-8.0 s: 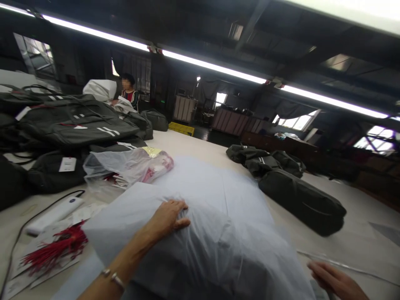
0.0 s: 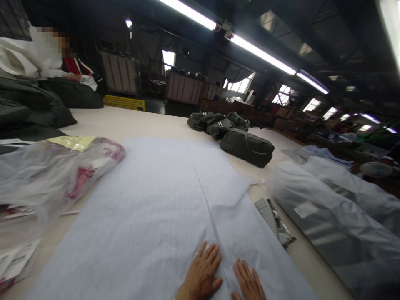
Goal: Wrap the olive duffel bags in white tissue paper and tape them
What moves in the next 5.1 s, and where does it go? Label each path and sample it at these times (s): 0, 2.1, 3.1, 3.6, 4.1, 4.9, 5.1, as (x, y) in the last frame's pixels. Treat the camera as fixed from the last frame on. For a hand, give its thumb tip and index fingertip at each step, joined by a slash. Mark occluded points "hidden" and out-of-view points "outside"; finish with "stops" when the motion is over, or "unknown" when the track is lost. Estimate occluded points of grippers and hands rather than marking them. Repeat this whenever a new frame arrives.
white tissue paper sheet: (138, 221) (148, 234) (132, 240) (113, 227) (124, 222) (105, 228) (104, 226)
white tissue paper sheet: (241, 225) (248, 243) (245, 245) (234, 227) (235, 216) (225, 213) (221, 211)
right hand: (235, 288)/(234, 267) (234, 289)/(235, 268) outside/(221, 296) (232, 242)/(231, 236) (213, 205)/(218, 193) (190, 195)/(188, 190) (188, 197)/(186, 186)

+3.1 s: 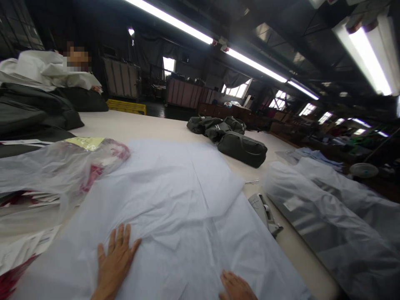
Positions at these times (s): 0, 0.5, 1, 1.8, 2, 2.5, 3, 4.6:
white tissue paper sheet: (138, 229) (121, 216) (130, 214) (114, 218) (114, 215) (106, 218) (106, 215) (124, 208)
white tissue paper sheet: (238, 233) (228, 221) (230, 213) (222, 212) (220, 211) (218, 211) (212, 212) (216, 203)
left hand: (135, 245)/(132, 232) (135, 230)/(133, 226) (178, 217)/(179, 202) (161, 230)/(161, 232) (176, 203)/(177, 195) (158, 193)/(158, 188) (152, 194)/(148, 188) (178, 186)/(178, 184)
right hand: (221, 289)/(216, 277) (226, 230)/(225, 227) (210, 200)/(214, 189) (189, 191)/(187, 187) (187, 193)/(186, 184) (187, 188)/(186, 190) (181, 192)/(180, 180) (178, 184)/(177, 178)

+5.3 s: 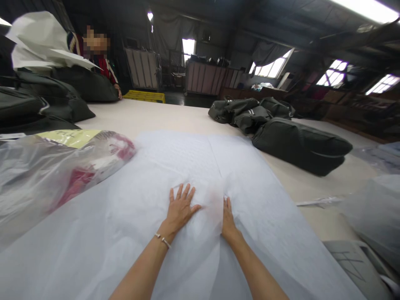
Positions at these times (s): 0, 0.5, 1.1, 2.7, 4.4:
white tissue paper sheet: (125, 238) (127, 233) (132, 230) (157, 195) (129, 232)
white tissue paper sheet: (256, 233) (255, 236) (255, 239) (247, 230) (247, 230)
left hand: (199, 205)/(195, 189) (192, 197)/(187, 183) (186, 197)/(181, 183) (202, 204)/(202, 191) (204, 204)/(203, 190)
right hand: (208, 212)/(208, 197) (217, 206)/(219, 190) (218, 208)/(208, 196) outside unknown

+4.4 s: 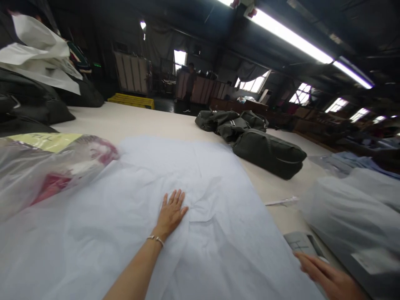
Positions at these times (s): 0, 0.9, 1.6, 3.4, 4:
white tissue paper sheet: (106, 238) (101, 236) (101, 235) (91, 257) outside
white tissue paper sheet: (225, 242) (225, 242) (225, 242) (237, 247) outside
left hand: (185, 207)/(185, 194) (186, 205)/(183, 192) (186, 204)/(183, 191) (189, 181)/(185, 172) unknown

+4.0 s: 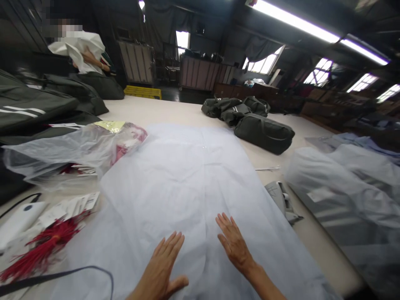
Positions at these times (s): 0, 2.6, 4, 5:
white tissue paper sheet: (156, 208) (160, 201) (159, 203) (160, 196)
white tissue paper sheet: (238, 212) (242, 220) (247, 220) (248, 230)
right hand: (219, 236)/(216, 219) (204, 229)/(204, 213) (217, 229)/(217, 217) (212, 236)/(208, 223)

